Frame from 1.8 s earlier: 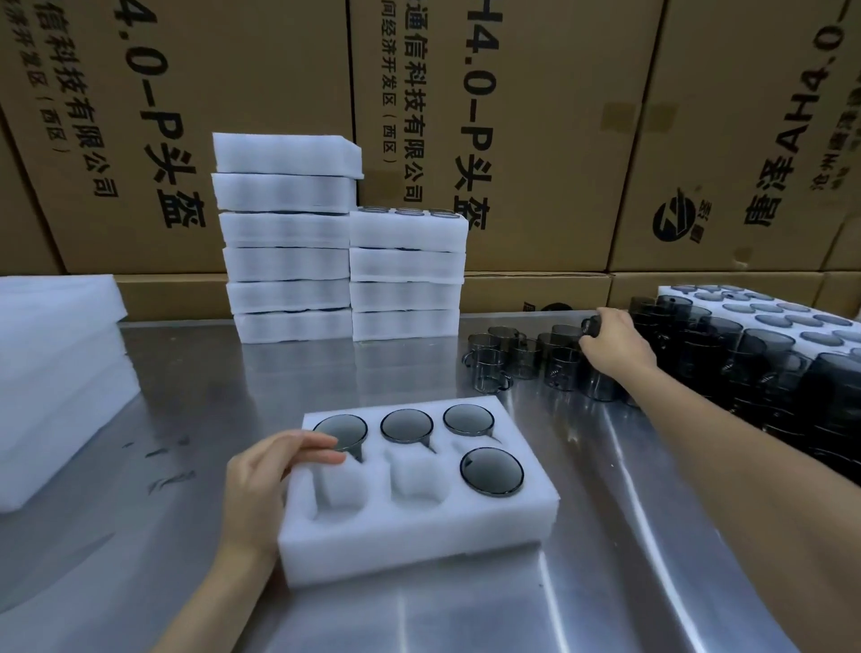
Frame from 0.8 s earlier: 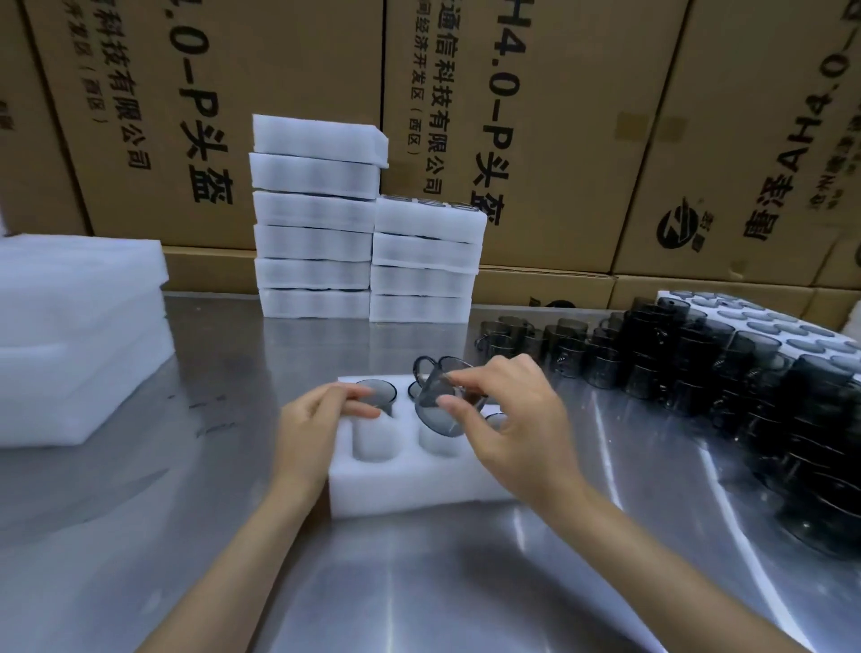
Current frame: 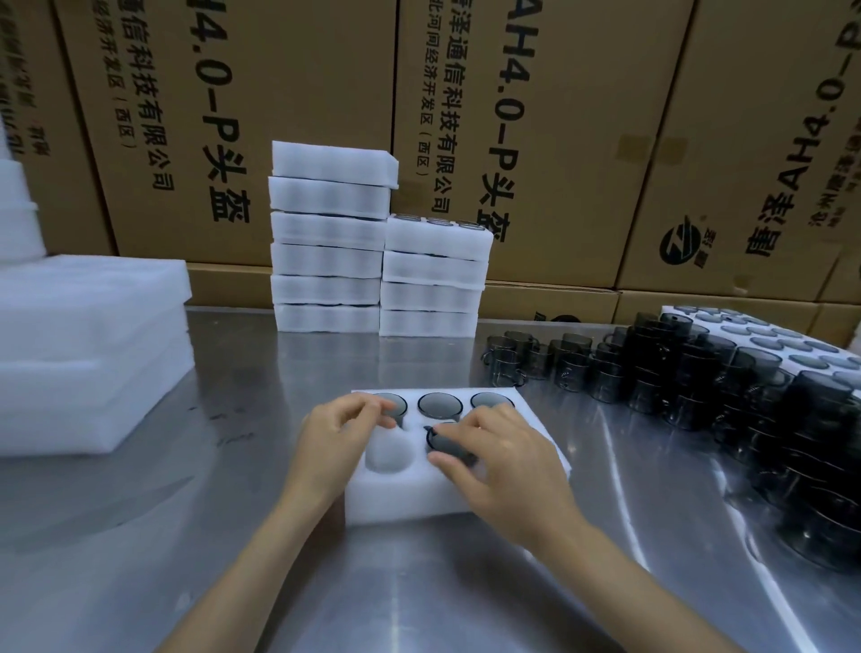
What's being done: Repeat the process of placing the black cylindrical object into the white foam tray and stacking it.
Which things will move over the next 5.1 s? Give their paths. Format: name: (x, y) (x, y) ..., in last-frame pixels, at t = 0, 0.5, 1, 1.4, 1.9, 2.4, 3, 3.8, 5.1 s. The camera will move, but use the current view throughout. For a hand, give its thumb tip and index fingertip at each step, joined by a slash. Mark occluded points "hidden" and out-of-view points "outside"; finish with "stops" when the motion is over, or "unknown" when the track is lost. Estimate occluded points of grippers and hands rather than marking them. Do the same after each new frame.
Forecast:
smoky black glass cup: (709, 357) (709, 357) (709, 357) (713, 354) (698, 358) (445, 413) (371, 430) (381, 445) (389, 431)
left hand: (377, 402)/(397, 411) (443, 489)/(453, 470) (376, 430)/(393, 407) (385, 433)/(401, 429) (384, 430)/(400, 429) (321, 411)/(354, 403) (332, 411)/(364, 408) (346, 432)/(368, 399) (379, 422)/(372, 421)
right hand: (433, 449)/(435, 439) (443, 464)/(427, 426) (564, 375)/(568, 350) (674, 371)/(694, 360) (672, 353)/(686, 357) (422, 403)/(437, 410) (337, 440)/(359, 414) (376, 459)/(378, 389) (526, 429)/(531, 426)

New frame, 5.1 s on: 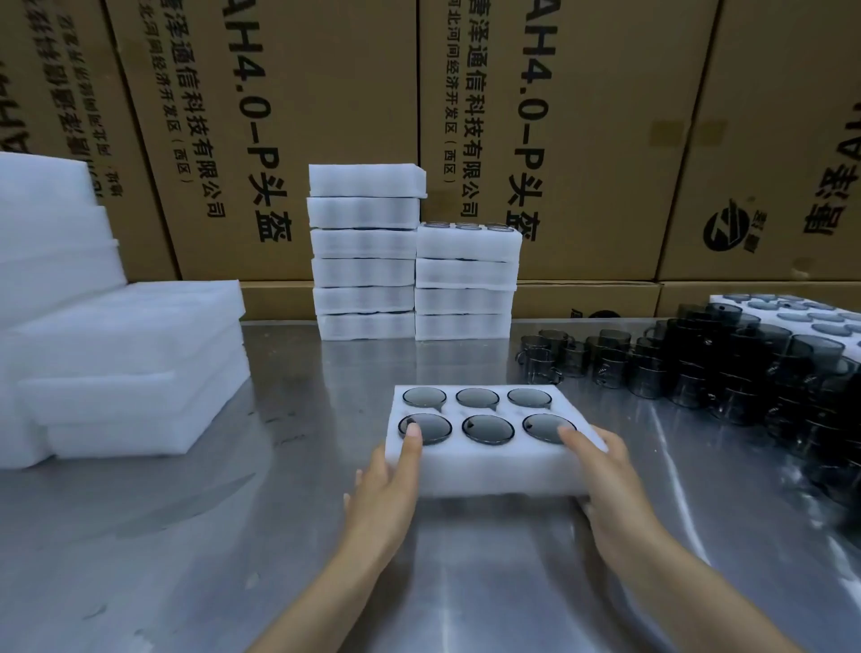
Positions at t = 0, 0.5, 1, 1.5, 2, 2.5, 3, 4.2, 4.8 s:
white foam tray: (487, 439) (501, 338) (502, 199) (477, 205) (477, 213) stops
white foam tray: (132, 323) (132, 323) (132, 323) (132, 323) (132, 323) (132, 323) (132, 323) (512, 447) (524, 472)
smoky black glass cup: (487, 429) (497, 334) (498, 185) (483, 191) (471, 195) (471, 195) hidden hidden hidden
smoky black glass cup: (425, 428) (437, 335) (453, 184) (444, 189) (437, 193) (437, 193) hidden hidden hidden
left hand: (416, 420)/(410, 421) (433, 342)/(416, 345) (377, 363)/(385, 356) (382, 372)/(387, 364) (385, 371)/(390, 360) (392, 373)/(397, 361) (328, 384)/(320, 341) (451, 507)/(467, 469) (416, 389)/(436, 388)
right hand: (559, 424)/(564, 421) (522, 347)/(517, 341) (512, 191)/(517, 209) (480, 190)/(488, 210) (480, 215)/(477, 240) (439, 390)/(429, 408) (450, 442)/(442, 470) (632, 406)/(601, 416) (593, 379)/(583, 379)

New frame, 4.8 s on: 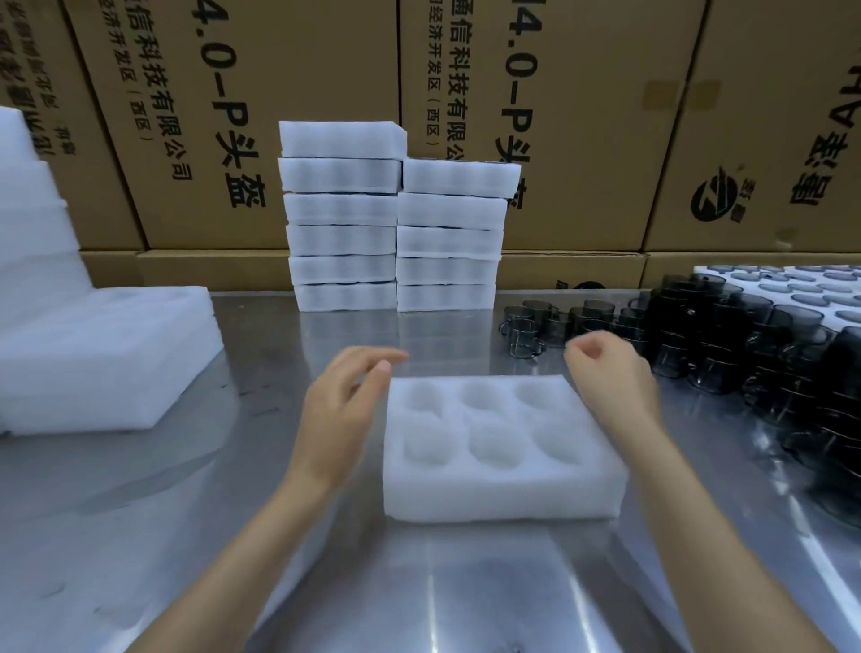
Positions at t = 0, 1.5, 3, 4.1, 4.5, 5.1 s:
smoky black glass cup: (525, 339) (429, 383) (427, 397) stops
smoky black glass cup: (581, 323) (581, 323) (549, 331) (548, 327) (486, 381) (486, 386)
left hand: (389, 360)/(411, 358) (395, 382)/(418, 373) (414, 394)/(394, 362) (401, 420)/(397, 365) (397, 420)/(393, 366) (413, 405)/(393, 364)
right hand: (574, 349)/(564, 349) (420, 365)/(416, 365) (527, 331)/(526, 328) (557, 329)/(554, 341) (483, 376)/(482, 382) (495, 380)/(470, 363)

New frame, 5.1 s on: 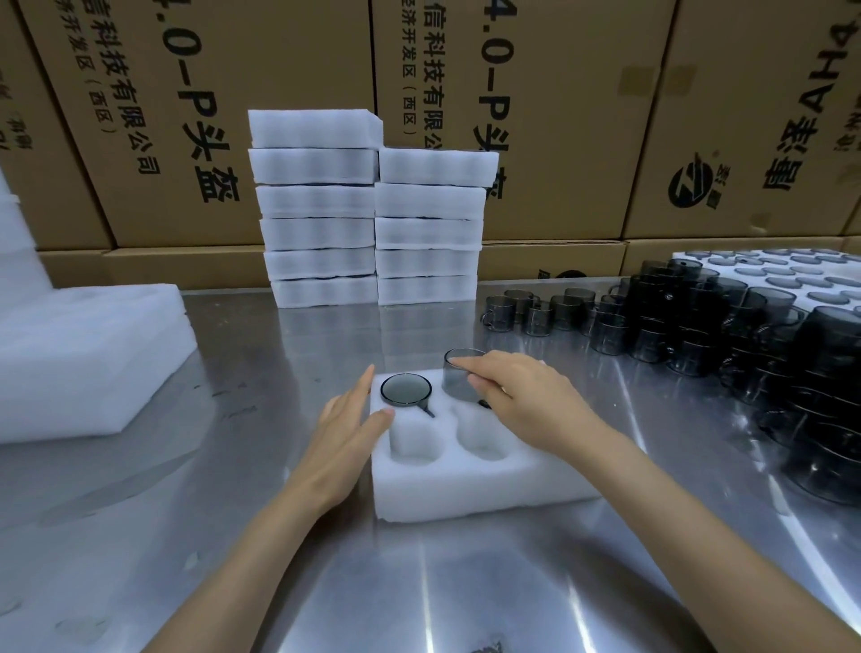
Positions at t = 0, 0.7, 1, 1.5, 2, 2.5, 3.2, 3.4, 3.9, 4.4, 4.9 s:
smoky black glass cup: (608, 335) (608, 335) (608, 335) (608, 335) (606, 336) (590, 364) (589, 372) (587, 370) (527, 362) (525, 368) (525, 375)
left hand: (392, 399)/(371, 357) (476, 413)/(469, 357) (477, 421)/(471, 367) (379, 376)/(371, 350) (397, 397)/(386, 359) (407, 395)/(391, 360) (406, 403)/(388, 362) (407, 403)/(391, 362) (407, 404)/(391, 362) (407, 404)/(391, 362) (514, 392)/(511, 340)
right hand: (475, 370)/(449, 354) (479, 392)/(456, 352) (473, 398)/(450, 372) (585, 355)/(590, 337) (600, 343)/(620, 322) (571, 352)/(605, 370) (604, 362)/(589, 367) (571, 368)/(590, 379) (522, 369)/(528, 325) (526, 384)/(522, 335) (547, 375)/(520, 335)

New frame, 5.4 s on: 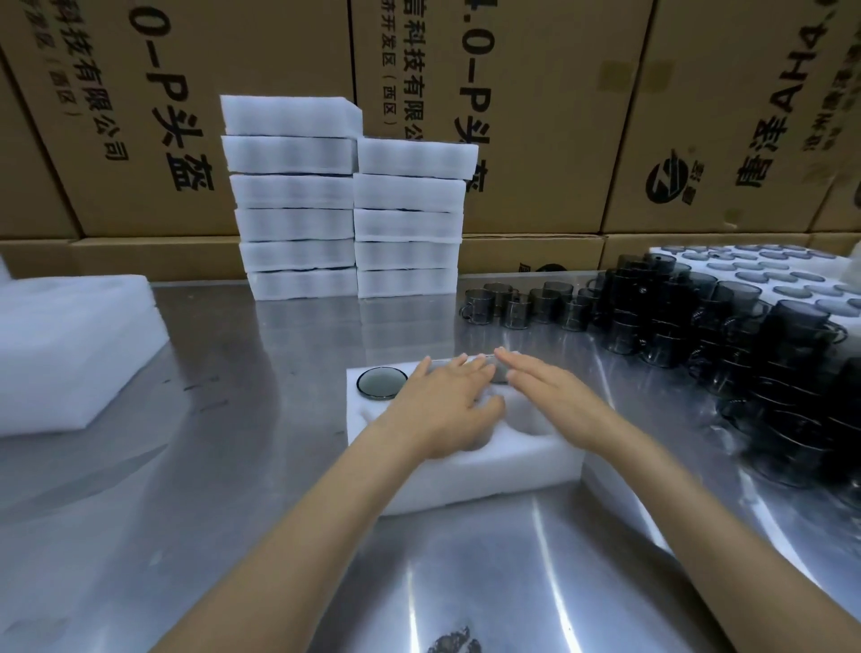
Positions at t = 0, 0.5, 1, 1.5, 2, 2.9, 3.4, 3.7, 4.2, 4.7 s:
smoky black glass cup: (620, 289) (620, 289) (616, 286) (626, 286) (535, 314) (381, 417) (389, 422) (386, 437) stops
left hand: (493, 393)/(494, 357) (475, 383)/(486, 376) (471, 382)/(489, 374) (469, 381)/(490, 373) (462, 374)/(483, 371) (416, 429)/(365, 363) (396, 447)/(375, 384) (374, 495)/(373, 406) (369, 438)/(382, 393) (344, 404)/(356, 365)
right hand: (504, 372)/(489, 345) (611, 318)/(619, 297) (604, 297)/(604, 278) (623, 296)/(620, 292) (528, 315)/(542, 312) (383, 438)/(357, 375) (386, 447)/(367, 372) (397, 465)/(372, 404) (389, 452)/(382, 394) (589, 343)/(596, 326)

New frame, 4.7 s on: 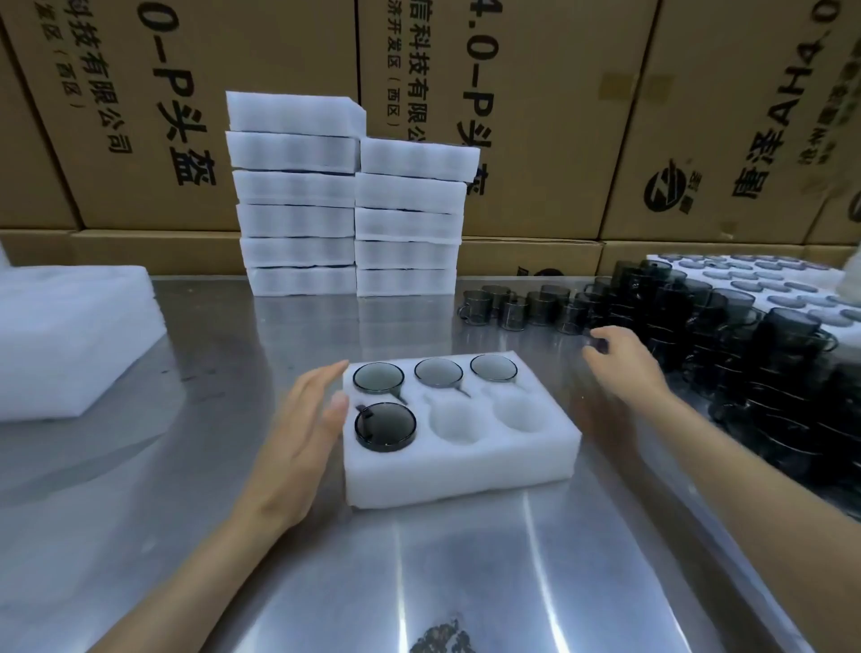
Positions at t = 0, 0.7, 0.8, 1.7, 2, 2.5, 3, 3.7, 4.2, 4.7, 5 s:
smoky black glass cup: (576, 342) (580, 357) (575, 373) (459, 409) (454, 410) stops
smoky black glass cup: (513, 314) (513, 314) (513, 314) (513, 314) (513, 314) (513, 314) (513, 314) (513, 314) (510, 313) (521, 312) (503, 334)
left hand: (341, 396)/(354, 358) (330, 379)/(365, 362) (331, 379)/(362, 368) (328, 396)/(360, 378) (329, 396)/(358, 377) (345, 398)/(358, 375) (457, 476)/(458, 402) (428, 442)/(421, 401) (425, 437)/(421, 406) stops
right hand: (584, 345)/(591, 329) (576, 334)/(591, 338) (572, 340)/(587, 362) (493, 402)/(483, 405) (482, 407)/(483, 406) (474, 415)/(462, 399) (446, 462)/(438, 391) (525, 330)/(522, 340) (509, 334)/(520, 303) (515, 323)/(522, 329) (518, 349)/(509, 346)

